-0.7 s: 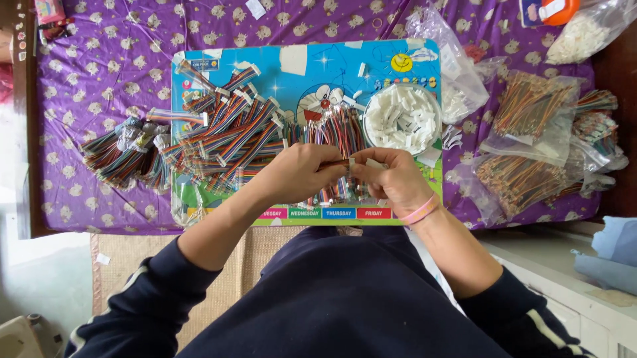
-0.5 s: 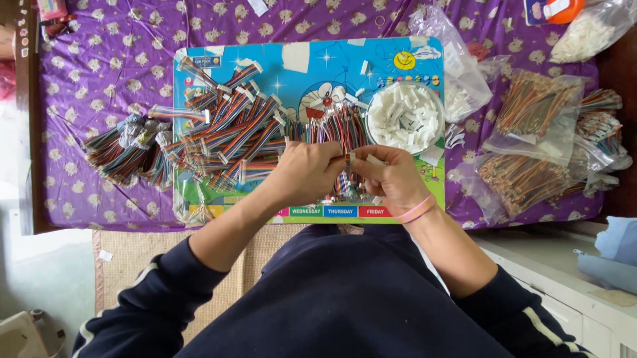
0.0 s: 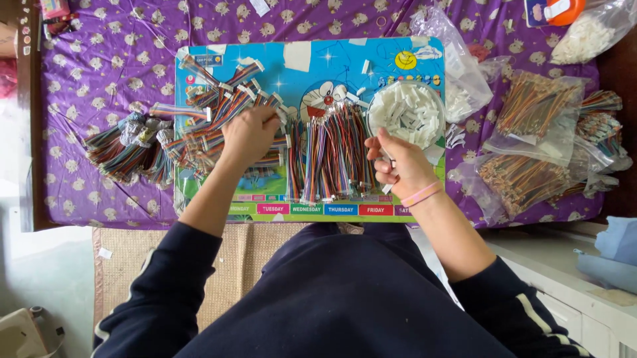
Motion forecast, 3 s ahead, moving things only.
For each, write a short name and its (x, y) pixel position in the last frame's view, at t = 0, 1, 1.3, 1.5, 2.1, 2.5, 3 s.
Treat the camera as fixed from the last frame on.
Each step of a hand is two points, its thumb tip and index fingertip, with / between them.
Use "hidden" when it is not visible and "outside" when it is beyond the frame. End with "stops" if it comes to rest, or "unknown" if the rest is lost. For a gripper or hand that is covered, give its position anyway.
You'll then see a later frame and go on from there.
multicolored ribbon wire harness: hidden (322, 147) (339, 117) (344, 114) (317, 135) (324, 122) (316, 143)
left hand: (282, 123)/(279, 117) (319, 137)/(322, 141) (336, 156)/(345, 164) (344, 152)/(356, 166) (329, 130)/(334, 131) (345, 144)/(352, 145) (300, 94)/(311, 95)
right hand: (376, 133)/(366, 139) (333, 176)/(327, 187) (341, 168)/(340, 178) (344, 172)/(344, 178) (338, 179)/(349, 193) (342, 171)/(353, 189) (340, 192)/(334, 197)

